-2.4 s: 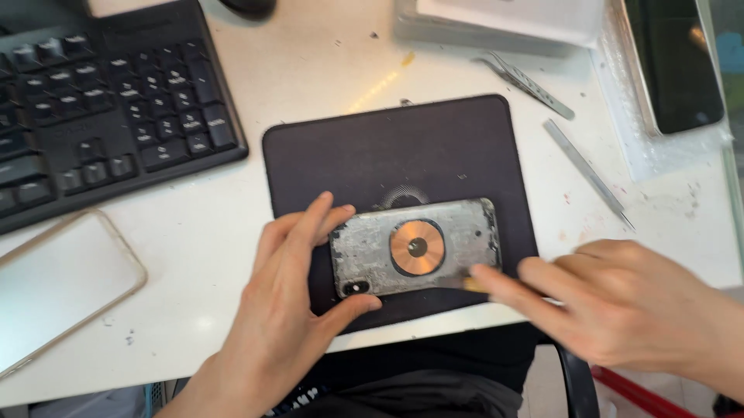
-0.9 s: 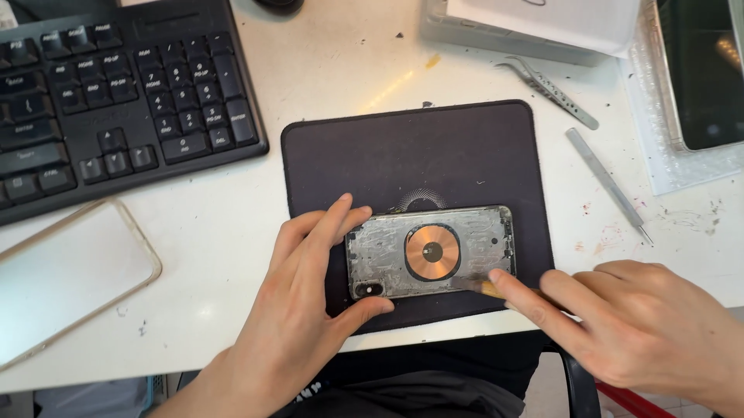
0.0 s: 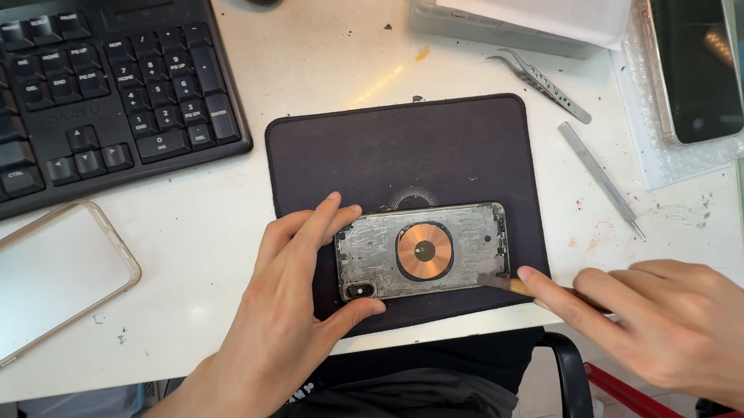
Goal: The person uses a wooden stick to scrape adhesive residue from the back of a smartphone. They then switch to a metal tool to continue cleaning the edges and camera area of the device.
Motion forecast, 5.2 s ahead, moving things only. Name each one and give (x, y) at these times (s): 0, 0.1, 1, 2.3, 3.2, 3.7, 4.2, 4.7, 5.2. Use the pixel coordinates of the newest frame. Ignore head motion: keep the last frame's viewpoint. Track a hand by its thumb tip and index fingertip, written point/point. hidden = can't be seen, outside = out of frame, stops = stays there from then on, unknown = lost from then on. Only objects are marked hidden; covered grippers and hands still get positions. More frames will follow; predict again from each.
wooden-handled scraper with metal blade: (560, 297) (548, 297) (537, 296) (560, 297) (555, 304) (549, 293) (547, 290) (538, 291) (548, 284)
left hand: (380, 312)/(336, 195) (379, 310)/(332, 195) (379, 308)/(333, 192) (375, 312)/(332, 199) (448, 297)/(448, 209) (447, 296)/(440, 202) (445, 298)/(440, 201) (440, 302)/(435, 205) (440, 302)/(438, 207)
right hand: (593, 306)/(537, 278) (588, 311)/(536, 281) (577, 306)/(523, 282) (600, 304)/(539, 284) (551, 333)/(531, 277) (557, 330)/(529, 272) (562, 316)/(529, 265) (562, 313)/(526, 267) (577, 303)/(531, 258)

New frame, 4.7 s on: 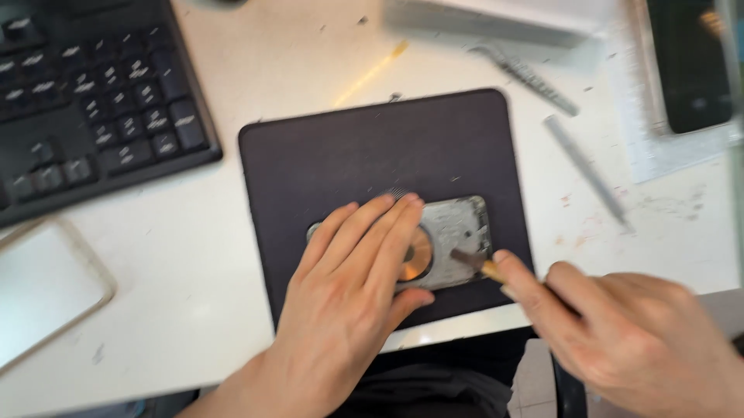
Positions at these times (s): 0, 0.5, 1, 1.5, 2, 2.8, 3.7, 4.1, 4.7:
wooden-handled scraper with metal blade: (529, 290) (539, 283) (542, 278) (538, 275) (530, 277) (521, 270) (530, 277) (514, 270) (572, 272)
left hand: (425, 305)/(414, 206) (424, 306)/(417, 208) (423, 305)/(414, 206) (424, 304)/(411, 204) (420, 306)/(410, 206) (421, 305)/(410, 206) (424, 304)/(414, 203) (424, 301)/(410, 203) (406, 296)/(443, 238)
right hand: (554, 313)/(516, 266) (570, 302)/(521, 256) (560, 302)/(516, 255) (557, 294)/(512, 249) (550, 302)/(511, 252) (550, 287)/(504, 243) (552, 296)/(510, 251) (552, 279)/(500, 242) (555, 283)/(555, 244)

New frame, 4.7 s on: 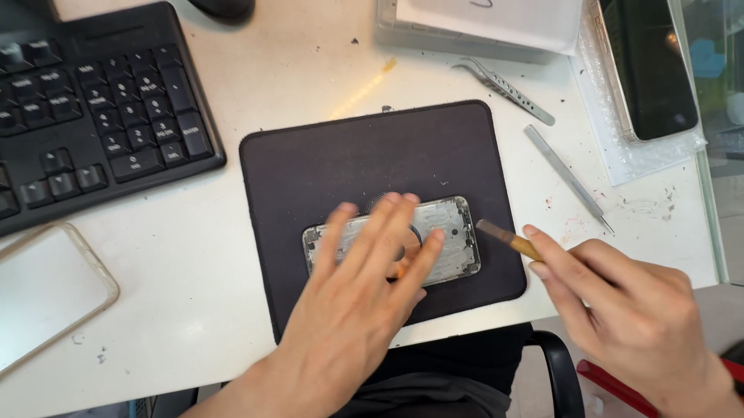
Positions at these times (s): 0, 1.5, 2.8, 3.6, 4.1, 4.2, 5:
wooden-handled scraper with metal blade: (551, 262) (531, 176) (531, 162) (530, 169) (521, 160) (529, 164) (523, 163)
left hand: (400, 288)/(432, 232) (418, 301)/(396, 221) (414, 297)/(394, 217) (416, 298)/(396, 218) stops
right hand: (537, 274)/(534, 237) (485, 187)/(584, 116) (479, 173)/(595, 115) (481, 171)/(595, 110) (474, 172)/(575, 101) (482, 165)/(591, 99) (476, 171)/(577, 106)

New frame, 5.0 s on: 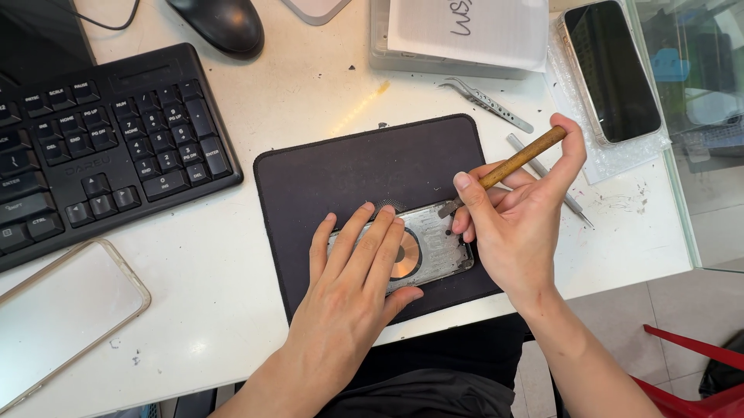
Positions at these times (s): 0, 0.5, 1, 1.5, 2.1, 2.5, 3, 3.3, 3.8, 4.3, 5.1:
wooden-handled scraper with metal blade: (503, 170) (499, 171) (509, 173) (510, 170) (514, 175) (530, 194) (525, 195) (511, 200) (527, 200) (526, 202) (564, 204)
left hand: (420, 296)/(398, 225) (417, 295)/(397, 224) (419, 296)/(398, 224) (419, 296)/(396, 224) (423, 297)/(400, 224) (424, 297)/(405, 227) (424, 296)/(402, 226) (424, 296)/(404, 225) (424, 297)/(404, 223) (411, 300)/(386, 216) (400, 304)/(378, 224)
right hand: (463, 179)/(544, 118) (461, 182)/(543, 122) (465, 179)/(557, 123) (468, 174)/(561, 122) (478, 179)/(571, 126) (493, 199)/(581, 164) (488, 191)/(572, 158) (474, 204)/(551, 177) (491, 197)/(574, 167) (487, 202)/(568, 178) (524, 201)/(617, 179)

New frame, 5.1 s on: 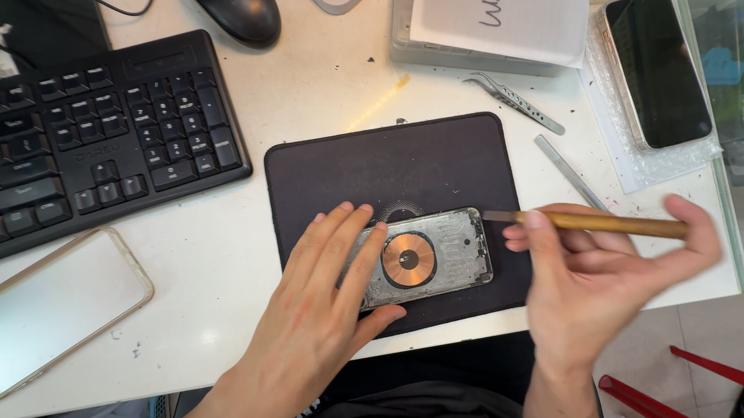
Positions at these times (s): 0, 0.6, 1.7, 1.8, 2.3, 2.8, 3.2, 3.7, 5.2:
smartphone with exposed back and copper coil: (407, 260) (402, 259) (386, 243) (381, 245) (398, 246) (390, 243) (389, 243) (386, 236) (384, 234)
wooden-handled scraper with metal blade: (586, 222) (601, 228) (614, 239) (617, 244) (601, 244) (532, 238) (486, 250) (485, 245) (452, 241)
left hand: (402, 317)/(383, 233) (445, 335)/(444, 272) (354, 290)/(377, 198) (362, 294)/(375, 200) (381, 302)/(385, 207) (340, 306)/(320, 220) stops
right hand: (541, 216)/(648, 198) (563, 221)/(662, 200) (578, 239)/(681, 220) (577, 242)/(683, 224) (558, 247)/(689, 215) (480, 235)/(594, 189) (438, 248)/(541, 202) (437, 239)/(535, 210) (412, 245)/(496, 198)

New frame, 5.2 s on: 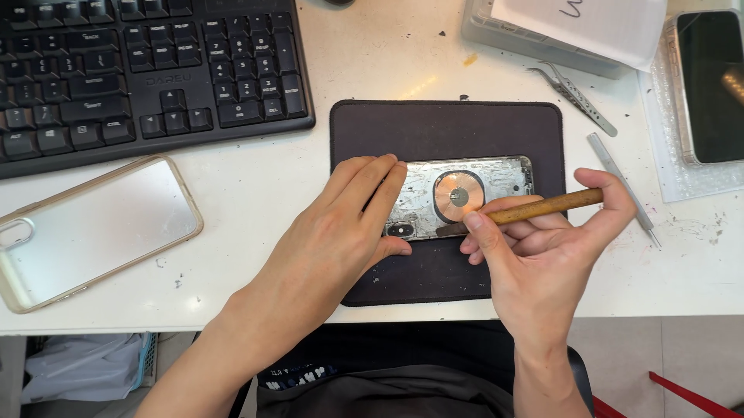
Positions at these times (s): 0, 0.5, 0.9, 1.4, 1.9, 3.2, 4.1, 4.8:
wooden-handled scraper with metal blade: (521, 212) (515, 215) (523, 216) (495, 214) (508, 213) (510, 204) (484, 202) (493, 199)
left hand: (405, 259)/(400, 172) (406, 260)/(399, 171) (407, 260)/(399, 170) (402, 260)/(397, 172) (386, 246)/(396, 174) stops
right hand: (479, 214)/(572, 175) (474, 215)/(564, 174) (477, 214)/(569, 173) (458, 219)/(541, 174) (463, 213)/(557, 172) (462, 199)/(556, 163) (440, 202)/(526, 157) (446, 200)/(534, 152)

